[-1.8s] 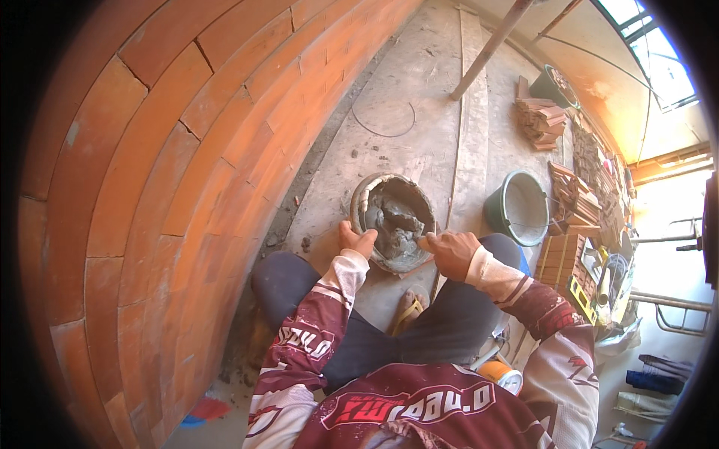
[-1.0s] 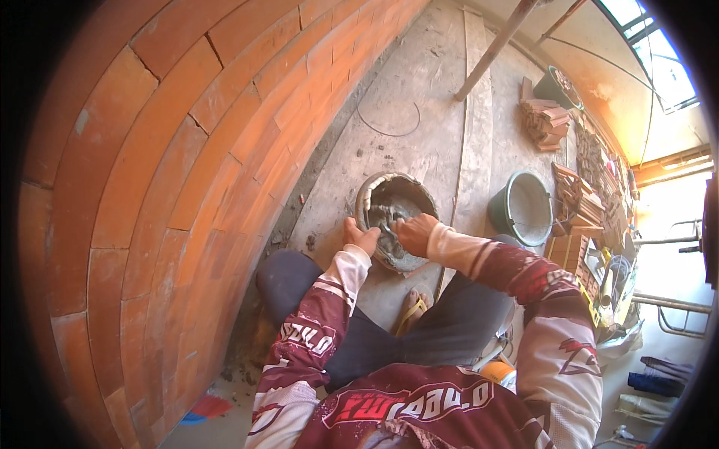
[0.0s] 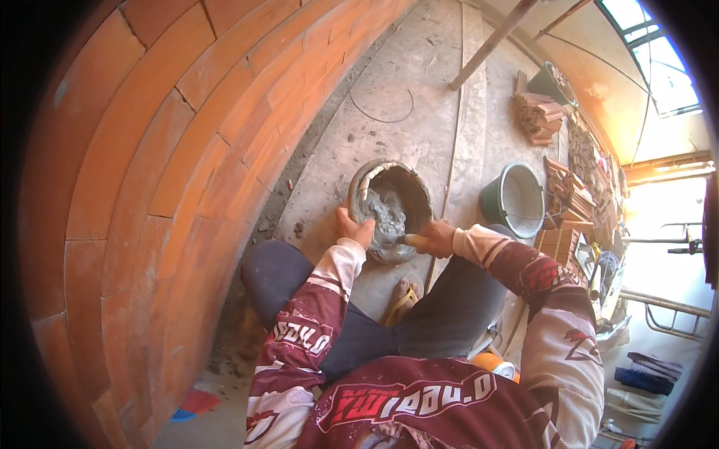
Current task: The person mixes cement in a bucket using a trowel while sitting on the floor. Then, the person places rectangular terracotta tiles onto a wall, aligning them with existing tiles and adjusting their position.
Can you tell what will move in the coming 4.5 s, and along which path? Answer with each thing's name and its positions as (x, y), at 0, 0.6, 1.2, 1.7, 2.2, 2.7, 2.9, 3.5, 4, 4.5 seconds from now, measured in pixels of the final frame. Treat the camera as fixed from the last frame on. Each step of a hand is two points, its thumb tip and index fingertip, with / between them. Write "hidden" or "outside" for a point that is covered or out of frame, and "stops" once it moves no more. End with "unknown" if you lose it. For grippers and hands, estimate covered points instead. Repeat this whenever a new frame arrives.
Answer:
wooden-handled trowel: (404, 239) (397, 223) (421, 220) (409, 232) (409, 212) (410, 214) (394, 224) (411, 206) (401, 241) (407, 216)
left hand: (368, 220)/(350, 213) (352, 220)/(342, 217) (369, 221)/(351, 213) (370, 222)/(355, 215) (366, 222)/(350, 215) (361, 221)/(348, 217) (369, 224)/(354, 218) (366, 222)/(351, 215) (358, 222)/(345, 215) (352, 222)/(343, 219)
right hand: (415, 247)/(422, 250) (414, 226)/(396, 233) (433, 240)/(433, 228) (424, 247)/(419, 239) (424, 228)/(421, 222) (422, 230)/(424, 224) (410, 237)/(402, 225) (432, 220)/(432, 219) (412, 246)/(416, 258) (426, 222)/(405, 223)

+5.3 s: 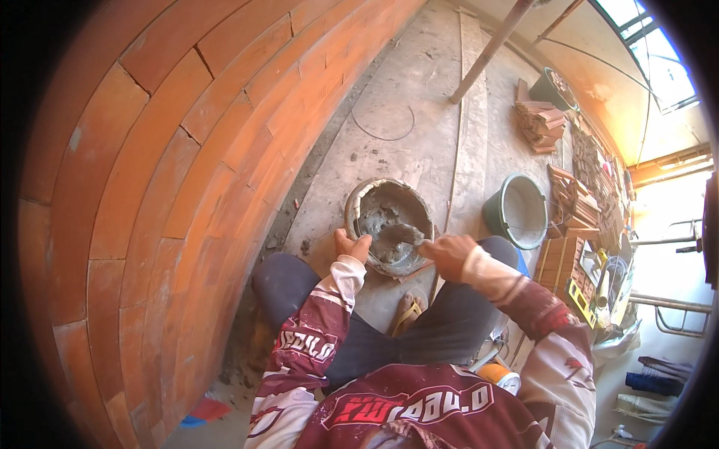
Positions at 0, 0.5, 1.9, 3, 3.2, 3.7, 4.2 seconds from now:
wooden-handled trowel: (416, 242) (380, 235) (396, 251) (402, 244) (425, 242) (409, 242) (413, 222)
right hand: (439, 257)/(429, 249) (396, 247)/(399, 246) (407, 258)/(402, 264) (418, 260)/(413, 251) (446, 255)/(432, 242) (430, 252)/(428, 244) (429, 238)/(431, 236)

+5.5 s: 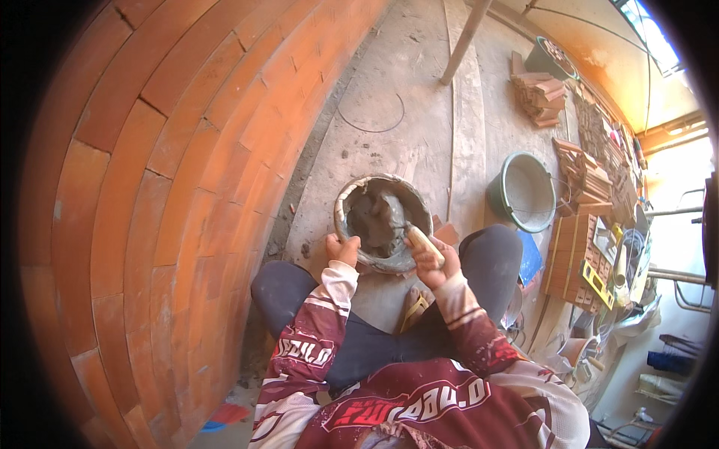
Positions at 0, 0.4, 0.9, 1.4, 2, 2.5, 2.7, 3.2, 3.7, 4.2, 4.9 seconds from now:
wooden-handled trowel: (409, 229) (415, 237) (410, 208) (406, 246) (389, 233) (427, 240) (399, 241) (423, 230) (391, 243) (413, 209) (394, 253)
right hand: (431, 237)/(409, 240) (429, 259)/(422, 245) (434, 226)/(429, 215) (413, 253)/(426, 255) (407, 235)/(393, 238) (439, 257)/(435, 246) (414, 256)/(413, 247) (443, 241)/(441, 237) (410, 253)/(412, 251) (434, 221)/(433, 218) (408, 258)/(403, 266)

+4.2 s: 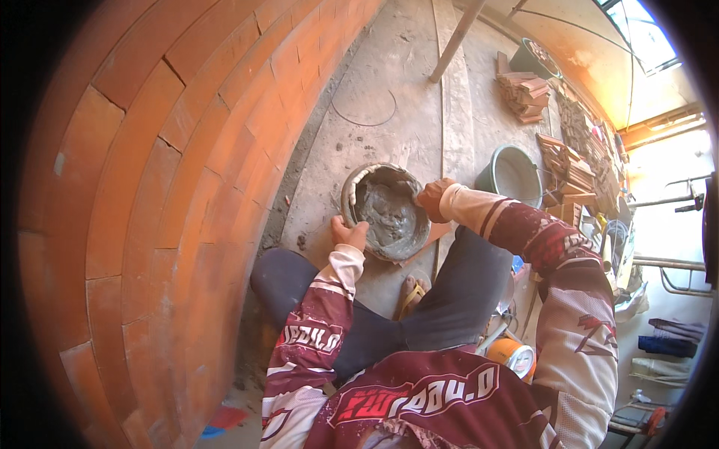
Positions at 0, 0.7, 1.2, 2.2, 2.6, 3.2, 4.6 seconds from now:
wooden-handled trowel: (412, 196) (395, 239) (399, 219) (419, 210) (416, 216) (393, 228) (394, 223)
right hand: (433, 207)/(431, 206) (409, 244)/(404, 252) (419, 224)/(399, 225) (443, 223)/(438, 215) (430, 228)/(435, 226) (413, 234)/(398, 240) (410, 233)/(408, 226)

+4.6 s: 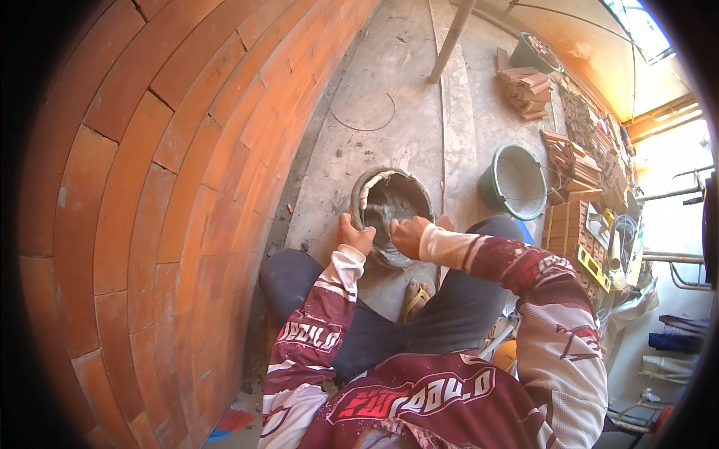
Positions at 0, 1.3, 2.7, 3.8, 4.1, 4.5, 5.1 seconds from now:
wooden-handled trowel: (390, 227) (390, 233) (405, 206) (407, 228) (399, 240) (391, 244) (386, 230)
left hand: (370, 227)/(354, 220) (361, 230)/(348, 224) (367, 228)/(352, 223) (369, 229)/(353, 222) (369, 232)/(354, 222) (362, 235)/(348, 227) (351, 234)/(342, 230)
right hand: (406, 236)/(404, 229) (403, 237)/(396, 245) (422, 218)/(416, 212) (421, 232)/(416, 229) (410, 253)/(414, 251) (401, 258)/(408, 261) (398, 236)/(389, 243)

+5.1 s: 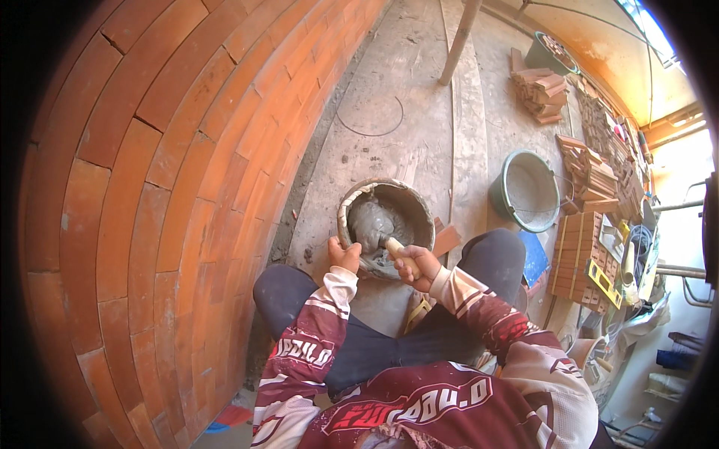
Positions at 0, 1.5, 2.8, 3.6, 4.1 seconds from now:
wooden-handled trowel: (390, 242) (404, 209) (396, 237) (401, 231) (399, 224)
left hand: (356, 244)/(348, 239) (376, 239)/(356, 232) (365, 241)/(354, 236) (366, 233)/(354, 232) (362, 237)/(352, 234)
right hand: (403, 249)/(393, 256) (423, 221)/(424, 214) (416, 237)/(393, 241) (415, 242)/(411, 231) (415, 239)/(413, 230)

